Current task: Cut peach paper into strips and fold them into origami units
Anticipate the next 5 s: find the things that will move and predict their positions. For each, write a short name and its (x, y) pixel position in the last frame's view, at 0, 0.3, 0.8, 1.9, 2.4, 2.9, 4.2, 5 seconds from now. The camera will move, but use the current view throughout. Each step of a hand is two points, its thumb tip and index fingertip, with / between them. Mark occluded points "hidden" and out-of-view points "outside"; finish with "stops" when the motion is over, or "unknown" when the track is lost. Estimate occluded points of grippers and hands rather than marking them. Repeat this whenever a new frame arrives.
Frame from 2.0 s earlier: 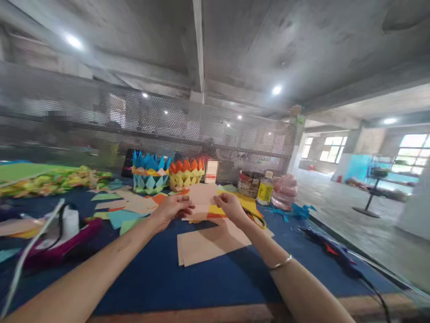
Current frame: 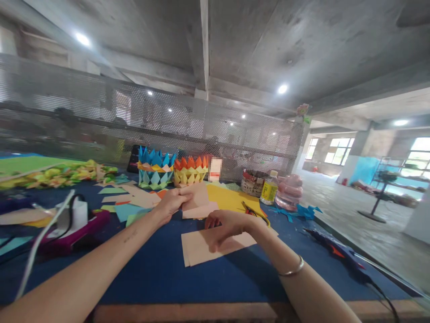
small peach paper square: (196, 196) (195, 197) (194, 195) (197, 191) (203, 205) stops
long peach paper strip: (222, 241) (222, 240) (225, 226) (241, 203) (227, 216) stops
left hand: (196, 196)/(196, 193) (197, 196)/(196, 193) (196, 195)/(195, 194) (196, 190)/(196, 188) (201, 196)/(201, 189) (202, 199)/(199, 201) stops
right hand: (213, 252)/(206, 232) (213, 247)/(214, 235) (215, 217)/(217, 216) (238, 185)/(239, 188) (221, 195)/(223, 203) (222, 197)/(221, 205) (220, 193)/(223, 205) (219, 200)/(221, 205)

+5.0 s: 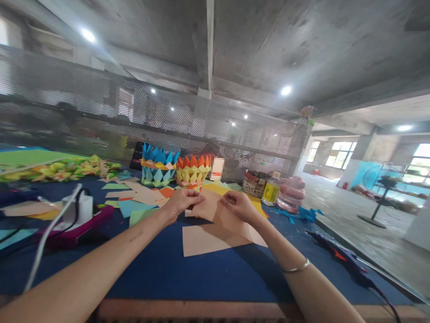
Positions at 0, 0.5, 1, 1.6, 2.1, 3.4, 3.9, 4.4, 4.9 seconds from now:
small peach paper square: (206, 205) (206, 205) (206, 205) (203, 213) (207, 208) (190, 185) (189, 184) (194, 184) (194, 185)
long peach paper strip: (230, 217) (230, 217) (230, 217) (225, 222) (229, 212) (206, 179) (204, 177) (213, 176) (213, 178)
red and yellow scissors: hidden hidden hidden hidden hidden (231, 204) (223, 207) stops
left hand: (208, 197)/(205, 200) (207, 198)/(204, 199) (207, 198)/(204, 200) (211, 214)/(214, 212) (209, 209)/(204, 216) (192, 189)/(191, 192) (192, 185)/(192, 187) (200, 186)/(197, 187) (202, 187)/(199, 185)
right hand: (222, 200)/(223, 205) (222, 200)/(224, 205) (221, 200)/(224, 205) (217, 205)/(219, 209) (230, 194)/(234, 201) (234, 211)/(231, 202) (213, 207)/(218, 212) (216, 201)/(222, 213) (215, 200)/(219, 212)

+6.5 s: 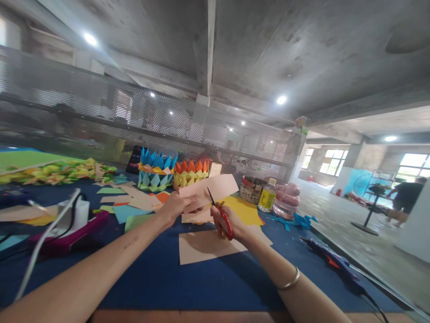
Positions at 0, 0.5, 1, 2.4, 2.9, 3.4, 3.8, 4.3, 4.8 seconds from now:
small peach paper square: (194, 196) (194, 196) (194, 196) (197, 199) (200, 201) (201, 203) (200, 201) (196, 199) (198, 206)
long peach paper strip: (210, 191) (208, 193) (208, 192) (212, 194) (214, 196) (216, 197) (215, 208) (221, 211) (221, 211)
red and yellow scissors: (221, 214) (221, 215) (221, 214) (220, 214) (221, 215) (221, 215) (222, 215) (245, 195) (261, 223)
left hand: (202, 196)/(201, 193) (202, 197)/(202, 195) (201, 196)/(201, 193) (204, 201)/(205, 197) (206, 203)/(208, 202) (208, 206)/(211, 205) (207, 205)/(210, 204) (203, 201)/(202, 200) (204, 208)/(202, 203)

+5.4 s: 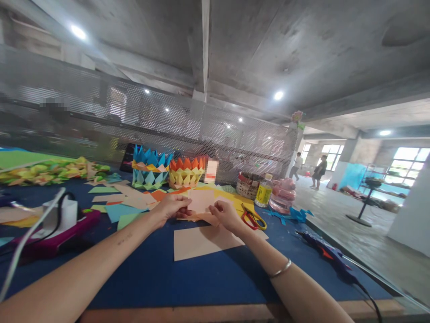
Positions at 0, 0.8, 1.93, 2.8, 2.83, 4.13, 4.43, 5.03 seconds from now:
small peach paper square: (200, 201) (199, 202) (194, 207) (193, 207) (193, 207) (194, 189) (196, 190) (198, 193)
long peach paper strip: (214, 217) (214, 217) (214, 217) (212, 208) (212, 208) (211, 185) (213, 187) (216, 191)
left hand: (196, 202)/(190, 204) (191, 207)/(185, 206) (193, 205)/(192, 207) (202, 209)/(204, 206) (202, 211)/(205, 207) (192, 193)/(191, 189) (193, 192)/(193, 189) (194, 193)/(195, 191)
right hand: (210, 206)/(215, 214) (215, 206)/(217, 199) (209, 225)/(208, 208) (228, 200)/(218, 186) (226, 201)/(216, 187) (228, 186)/(223, 189) (206, 208)/(206, 209) (209, 202)/(206, 210)

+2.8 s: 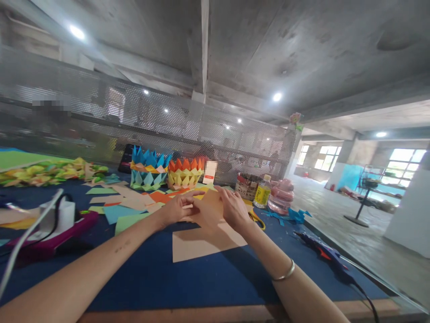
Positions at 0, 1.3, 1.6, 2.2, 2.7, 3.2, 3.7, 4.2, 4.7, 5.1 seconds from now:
small peach paper square: (192, 208) (193, 190) (195, 191) (197, 194) (197, 194) (198, 195) (196, 199) (190, 197) (188, 196) (182, 190)
long peach paper strip: (211, 209) (209, 186) (211, 188) (214, 192) (214, 193) (214, 194) (214, 195) (206, 192) (202, 190) (196, 181)
red and yellow scissors: (257, 219) (257, 219) (257, 219) (257, 219) (257, 219) (257, 219) (257, 219) (252, 219) (250, 219) (226, 207)
left hand: (201, 212)/(204, 208) (191, 194)/(190, 190) (192, 193)/(192, 190) (192, 194)/(194, 192) (192, 194)/(194, 192) (194, 194)/(195, 193) (199, 199)/(201, 197) (198, 199)/(198, 201) (194, 198)/(194, 198) (190, 191)/(190, 190)
right hand: (224, 202)/(215, 188) (227, 187)/(222, 190) (205, 209)/(205, 210) (208, 203)/(205, 211) (208, 203)/(205, 213) (211, 200)/(206, 209) (209, 202)/(207, 213) (223, 194)/(219, 207) (250, 220)/(251, 214) (224, 212)/(223, 203)

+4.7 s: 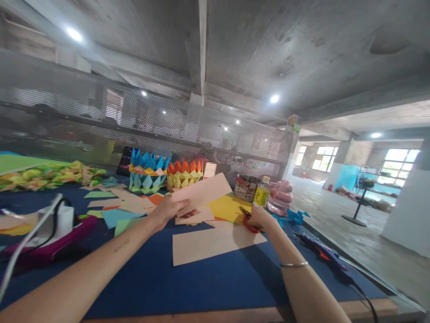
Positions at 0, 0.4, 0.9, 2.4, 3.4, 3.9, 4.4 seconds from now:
small peach paper square: (188, 198) (181, 192) (179, 190) (186, 194) (186, 194) (188, 196) (188, 197)
long peach paper strip: (202, 193) (197, 184) (193, 181) (203, 186) (203, 186) (206, 189) (206, 190)
red and yellow scissors: (250, 221) (226, 209) (222, 208) (217, 215) stops
left hand: (194, 201)/(194, 200) (190, 194)/(190, 192) (188, 191)/(187, 190) (195, 196)/(195, 195) (195, 196)/(197, 194) (197, 198)/(199, 197) (197, 199)/(199, 197)
right hand: (250, 221)/(250, 215) (223, 214)/(223, 205) (214, 204)/(217, 212) (207, 209)/(216, 221) (206, 210)/(212, 219) (207, 209)/(212, 219) unknown

